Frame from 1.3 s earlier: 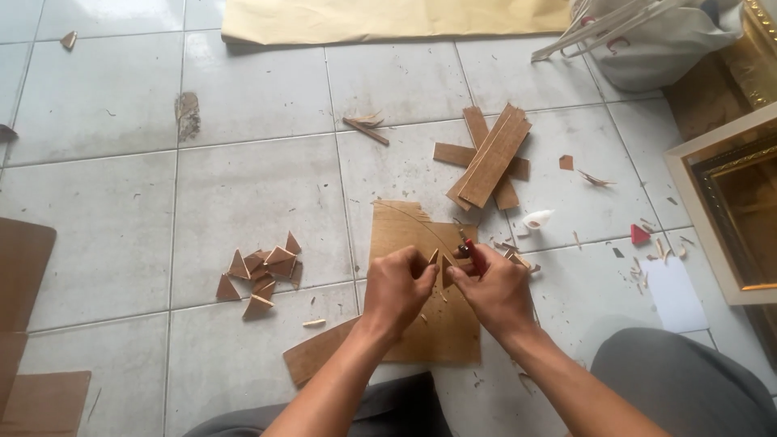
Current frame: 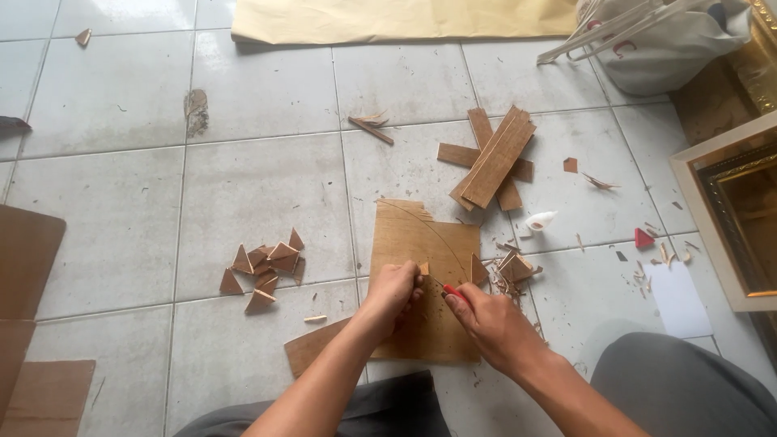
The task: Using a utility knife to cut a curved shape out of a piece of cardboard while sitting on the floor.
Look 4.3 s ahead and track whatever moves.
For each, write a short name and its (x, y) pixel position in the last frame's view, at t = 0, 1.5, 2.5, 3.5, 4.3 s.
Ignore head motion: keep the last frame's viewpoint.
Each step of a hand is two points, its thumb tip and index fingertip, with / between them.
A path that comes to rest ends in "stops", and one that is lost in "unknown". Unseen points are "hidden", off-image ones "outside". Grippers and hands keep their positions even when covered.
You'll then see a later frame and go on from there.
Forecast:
red utility knife: (453, 293) (440, 285) (440, 279) (443, 276) (507, 256)
small brown triangular piece: (422, 269) (420, 268) (420, 266) (422, 265) (456, 256)
left hand: (412, 269)/(419, 286) (413, 273)/(417, 282) (416, 269)/(423, 281) (419, 273)/(423, 287) (449, 257)/(458, 278)
right hand: (449, 296)/(458, 318) (440, 291)/(452, 300) (440, 287)/(456, 295) (441, 282)/(454, 293) (490, 250)/(485, 268)

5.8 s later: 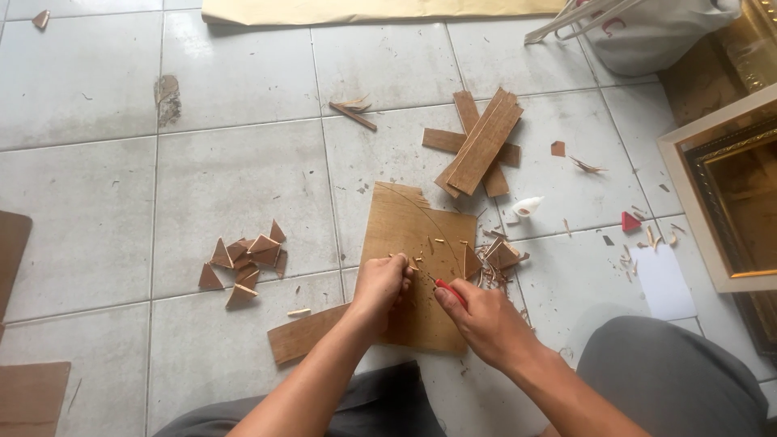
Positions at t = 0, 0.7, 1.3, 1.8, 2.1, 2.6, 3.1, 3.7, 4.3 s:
red utility knife: (447, 289) (442, 291) (432, 289) (427, 278) (422, 271) (463, 264) (498, 255) (481, 251) (455, 262)
small brown triangular piece: (408, 267) (405, 271) (404, 269) (404, 264) (403, 263) (387, 234) (269, 276) stops
small brown triangular piece: (471, 262) (471, 262) (471, 262) (471, 262) (471, 262) (471, 262) (471, 262) (458, 261) (403, 255)
left hand: (401, 260)/(409, 277) (397, 262)/(409, 279) (395, 262)/(407, 278) (399, 262)/(409, 276) (398, 260)/(408, 274) (384, 227)/(401, 248) (307, 223)/(328, 223) (426, 272)/(421, 270) (399, 257)/(404, 268)
right hand: (438, 290)/(457, 323) (433, 293)/(454, 326) (425, 291)/(442, 319) (419, 281)/(439, 305) (418, 279)/(435, 296) (460, 266)/(457, 299) (477, 270)/(498, 249) (462, 273)/(473, 263) (439, 266)/(442, 277)

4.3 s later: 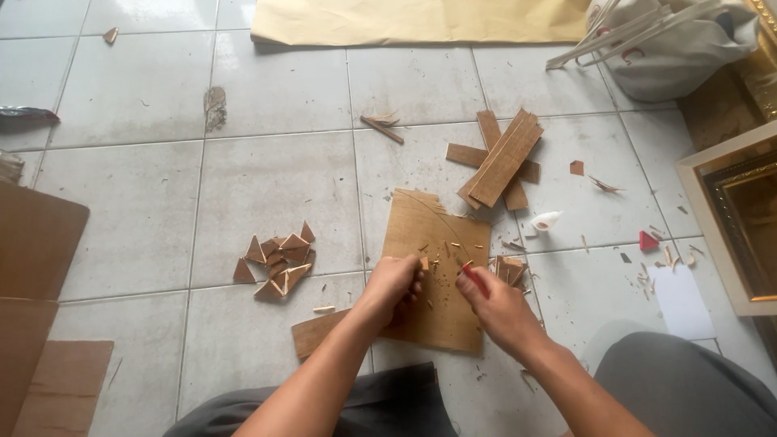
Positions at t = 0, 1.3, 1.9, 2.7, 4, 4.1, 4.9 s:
red utility knife: (471, 274) (438, 281) (438, 280) (490, 277) (450, 285) stops
small brown triangular piece: (422, 263) (417, 267) (416, 268) (460, 285) (421, 276) (419, 276) (419, 270)
left hand: (416, 268)/(420, 279) (412, 269)/(420, 283) (417, 270)/(422, 283) (454, 282)/(445, 299) (414, 264)/(418, 280) (413, 264)/(417, 281) (408, 269)/(414, 279)
right hand: (456, 277)/(458, 289) (435, 281)/(444, 296) (435, 283)/(451, 294) (465, 272)/(469, 281) (446, 283)/(455, 314) (445, 284)/(457, 315) (444, 290)/(453, 316)

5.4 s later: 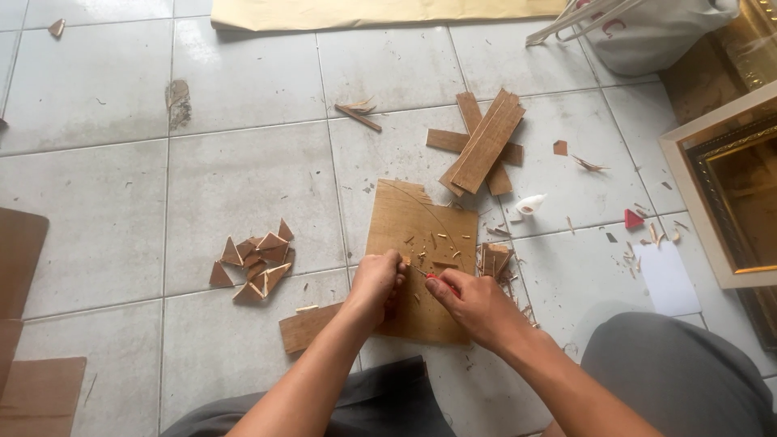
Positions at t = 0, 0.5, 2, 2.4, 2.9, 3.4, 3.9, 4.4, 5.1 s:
right hand: (429, 280)/(438, 304) (428, 280)/(438, 304) (422, 277)/(435, 300) (417, 280)/(436, 294) (416, 271)/(426, 296) (414, 280)/(434, 293) (427, 282)/(437, 296) stops

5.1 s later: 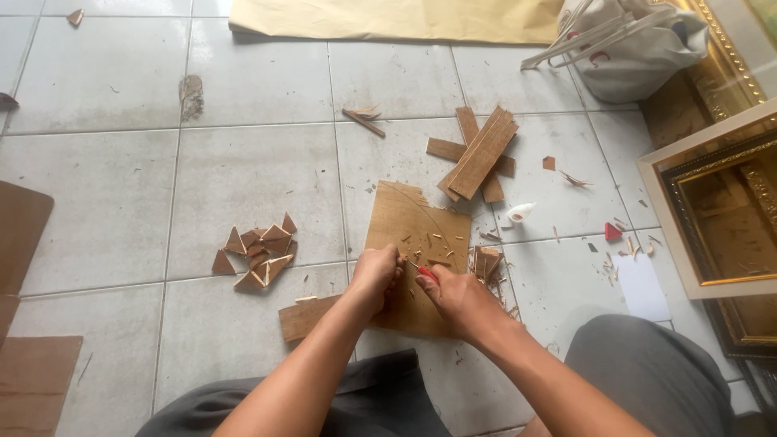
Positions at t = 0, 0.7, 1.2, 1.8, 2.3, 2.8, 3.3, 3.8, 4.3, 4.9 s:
red utility knife: (426, 274) (421, 273) (423, 267) (425, 271) (430, 269) (426, 272) (422, 271) (483, 292) (474, 254) (445, 254)
small brown triangular piece: (401, 260) (398, 257) (400, 257) (403, 262) (403, 262) (402, 262) (401, 263) (413, 256) (429, 254) (398, 250)
left hand: (394, 256)/(401, 263) (392, 256)/(398, 262) (394, 255)/(400, 262) (396, 256)/(402, 265) (397, 256)/(404, 266) (397, 256)/(404, 265) (394, 256)/(401, 266) (405, 257)/(412, 268) (438, 253)/(429, 238) (405, 252)/(406, 248)
right hand: (422, 276)/(432, 290) (414, 277)/(430, 289) (418, 269)/(433, 286) (421, 271)/(432, 289) (421, 271)/(432, 295) (419, 275)/(430, 291) (418, 275)/(430, 289) (481, 254)/(456, 286) (446, 253)/(447, 258) (435, 259)/(431, 273)

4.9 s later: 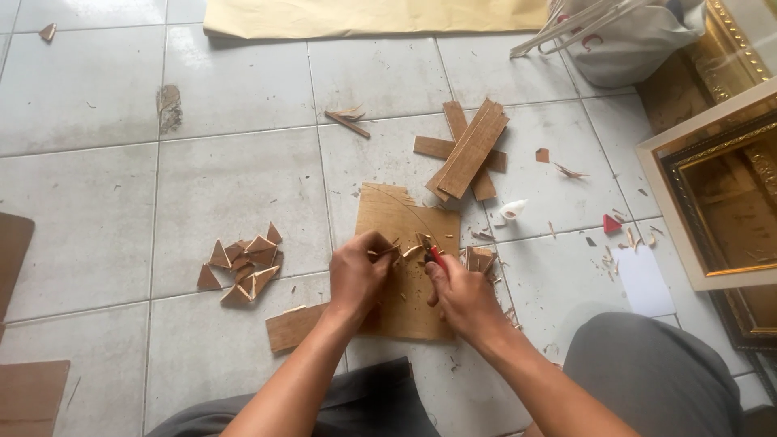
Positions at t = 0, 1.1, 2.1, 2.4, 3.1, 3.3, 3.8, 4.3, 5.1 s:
red utility knife: (436, 256) (415, 262) (454, 262) (467, 248) (409, 259) (484, 269) (458, 255) (454, 208) (453, 257)
small brown triangular piece: (391, 252) (394, 253) (419, 251) (429, 224) (277, 233) stops
wide brown board strip: (306, 327) (306, 327) (306, 327) (306, 327) (306, 327) (306, 327) (306, 327) (306, 327) (443, 309)
left hand: (395, 256)/(395, 252) (391, 257)/(395, 255) (412, 256)/(409, 249) (432, 298)/(415, 288) (356, 257)/(366, 226) (351, 255)/(364, 229) (368, 263)/(362, 226) (343, 268)/(349, 257) (412, 293)/(418, 272)
right hand: (425, 263)/(423, 277) (408, 272)/(425, 284) (426, 257)/(430, 270) (444, 231)/(451, 239) (417, 224)/(408, 213) (506, 243)/(497, 241) (475, 232)/(464, 224) (428, 210)/(432, 211) (447, 265)/(447, 285)

